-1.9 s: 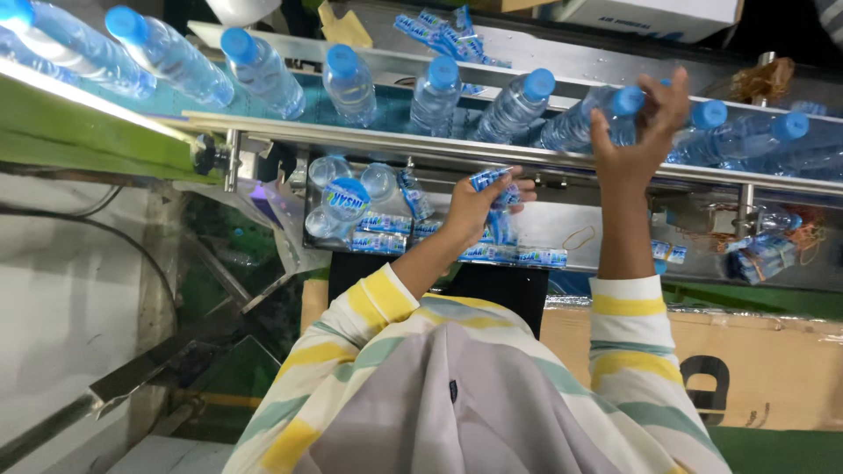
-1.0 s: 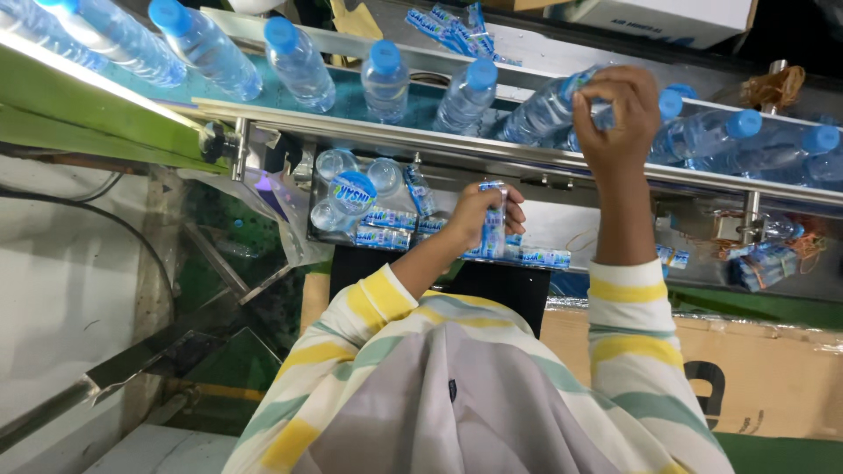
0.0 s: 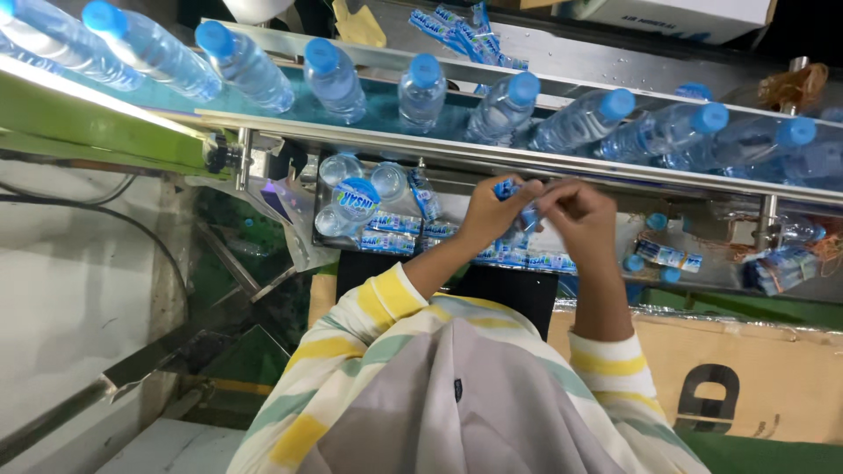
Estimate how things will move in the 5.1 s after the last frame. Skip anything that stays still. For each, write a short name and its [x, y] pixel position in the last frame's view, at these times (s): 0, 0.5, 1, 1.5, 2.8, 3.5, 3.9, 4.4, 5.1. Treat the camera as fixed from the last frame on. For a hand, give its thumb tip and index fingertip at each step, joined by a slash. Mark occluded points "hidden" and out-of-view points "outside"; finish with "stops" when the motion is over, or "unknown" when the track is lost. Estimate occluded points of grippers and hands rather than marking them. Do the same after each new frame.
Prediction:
bunch of blue bottle labels: [518, 207] [495, 217] [501, 230] [497, 230] [477, 225] [512, 207] [520, 196] [495, 211] [501, 224]
clear water bottle with blue cap: hidden [479, 101] [479, 101] [607, 18] [588, 63] stops
left hand: [543, 184]/[531, 208] [512, 208]/[521, 182] [527, 202]/[525, 220] [521, 202]/[507, 219] [483, 208]/[505, 191] [529, 186]/[528, 197] [542, 183]/[523, 191] [511, 180]/[526, 187] [523, 213]/[531, 198]
right hand: [527, 205]/[536, 204] [574, 93]/[586, 90] [538, 110]/[568, 72] outside [602, 97]/[608, 98] [638, 140]/[749, 116] [556, 185]/[560, 176] [657, 128]/[665, 141] [635, 134]/[766, 102]

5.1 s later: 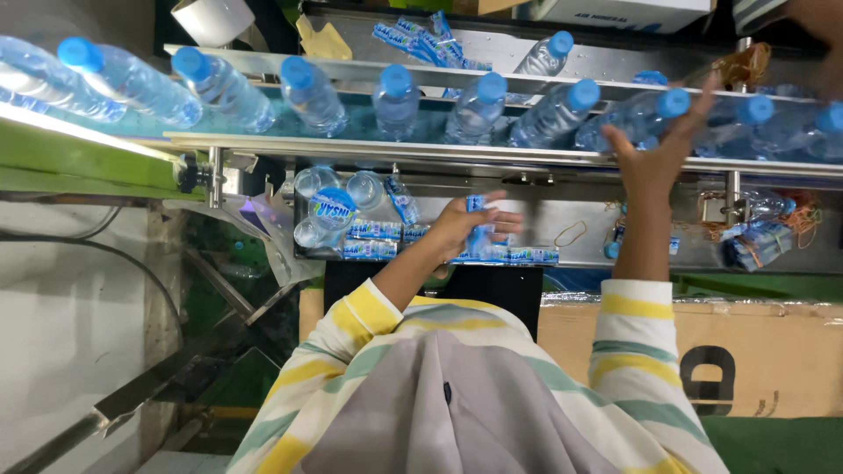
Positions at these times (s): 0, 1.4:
bunch of blue bottle labels: [479, 224] [502, 214]
left hand: [499, 211]/[506, 195] [518, 203]/[514, 166]
right hand: [599, 125]/[714, 82] [600, 139]/[712, 127]

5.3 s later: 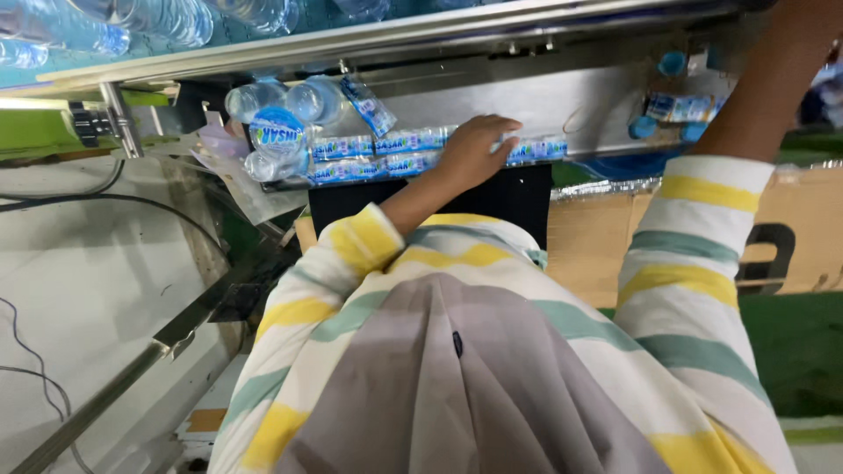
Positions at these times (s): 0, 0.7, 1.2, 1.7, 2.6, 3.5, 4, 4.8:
stack of blue bottle labels: [507, 150] [476, 131] [487, 129] [541, 48] [602, 53] [572, 75] [641, 32] [576, 43]
left hand: [510, 141]/[517, 126] [472, 133]/[466, 125] [472, 137]/[477, 114] [553, 89]/[568, 14] [634, 55]/[610, 67] [587, 71]/[605, 91] [683, 37]/[669, 43] [617, 56]/[612, 54]

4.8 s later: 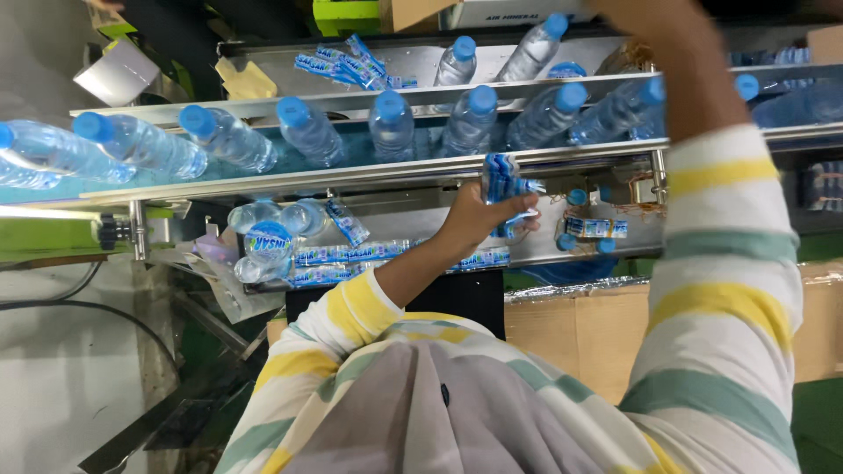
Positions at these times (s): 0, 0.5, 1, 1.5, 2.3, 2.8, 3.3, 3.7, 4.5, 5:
stack of blue bottle labels: [506, 192] [586, 190] [574, 172] [572, 167] [542, 171] [546, 173] [538, 179] [530, 169] [503, 179] [496, 173]
left hand: [533, 202]/[532, 200] [605, 188]/[595, 193] [602, 171]/[604, 169] [604, 160]/[586, 172] [566, 169]/[570, 169] [571, 170]/[557, 177] [545, 189]/[569, 178] [556, 176]/[546, 169] [520, 174]/[533, 169] [521, 161]/[517, 173]
right hand: [589, 0]/outside [661, 187]/[662, 198] [659, 97]/[694, 75] [598, 176]/[605, 178] [636, 103]/[735, 48] [587, 174]/[607, 156] [616, 96]/[630, 78] [562, 173]/[581, 156] [571, 102]/[630, 45] [526, 165]/[534, 170]

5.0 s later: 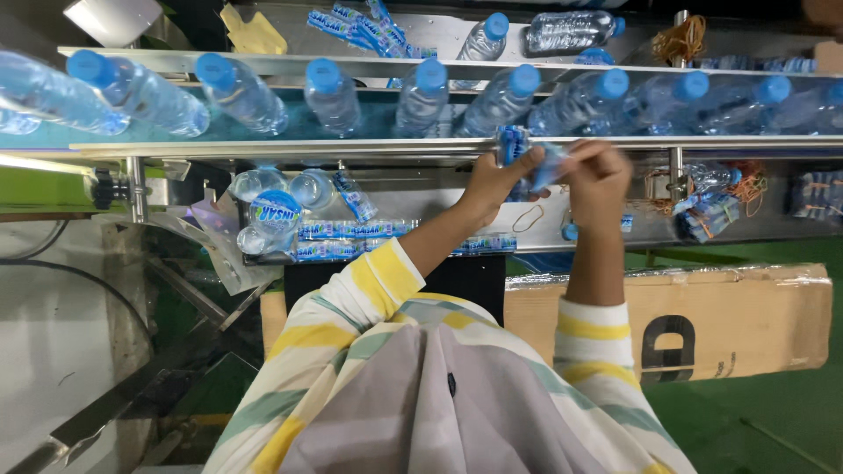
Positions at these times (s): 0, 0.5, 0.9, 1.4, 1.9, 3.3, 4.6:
stack of blue bottle labels: [519, 161] [495, 162] [495, 165] [458, 170] [453, 166] [432, 166] [377, 176]
left hand: [548, 150]/[539, 163] [516, 164]/[526, 155] [513, 159]/[504, 164] [468, 178]/[485, 178] [477, 161]/[477, 161] [456, 159]/[431, 179] [388, 173]/[405, 169]
right hand: [556, 155]/[563, 161] [555, 105]/[623, 45] [509, 175]/[520, 170] [501, 96]/[522, 69] [535, 95]/[631, 53] [455, 171]/[461, 173] [365, 83]/[373, 78]

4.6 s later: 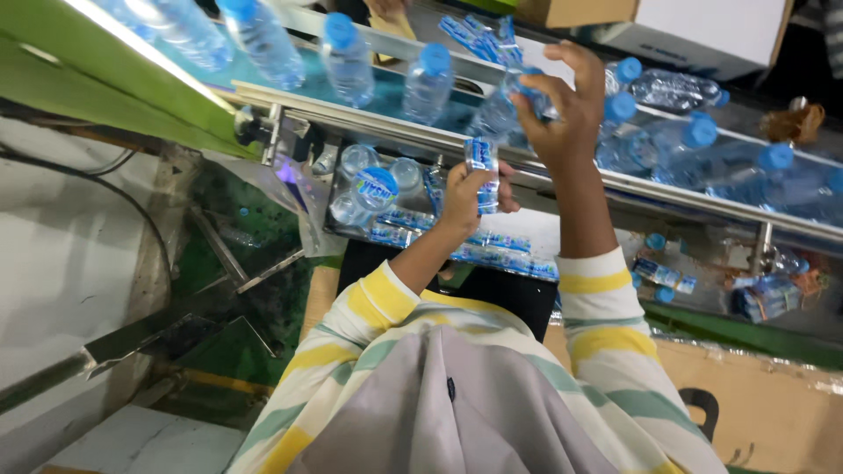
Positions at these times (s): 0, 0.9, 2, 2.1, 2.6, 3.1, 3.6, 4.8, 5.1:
stack of blue bottle labels: [482, 174] [436, 167] [464, 170] [476, 176] [506, 195] [498, 187] [504, 178] [487, 169] [494, 175]
left hand: [496, 173]/[511, 173] [445, 157]/[462, 164] [483, 165]/[492, 154] [498, 176]/[504, 163] [532, 192]/[522, 196] [519, 167]/[526, 187] [527, 174]/[530, 176] [508, 166]/[517, 157] [515, 171]/[509, 173]
right hand: [515, 85]/[527, 82] [455, 68]/[465, 71] [564, 116]/[635, 87] [579, 123]/[659, 86] [602, 129]/[726, 102] [570, 128]/[578, 141] [576, 128]/[651, 70] [563, 118]/[612, 77] [570, 136]/[666, 86]

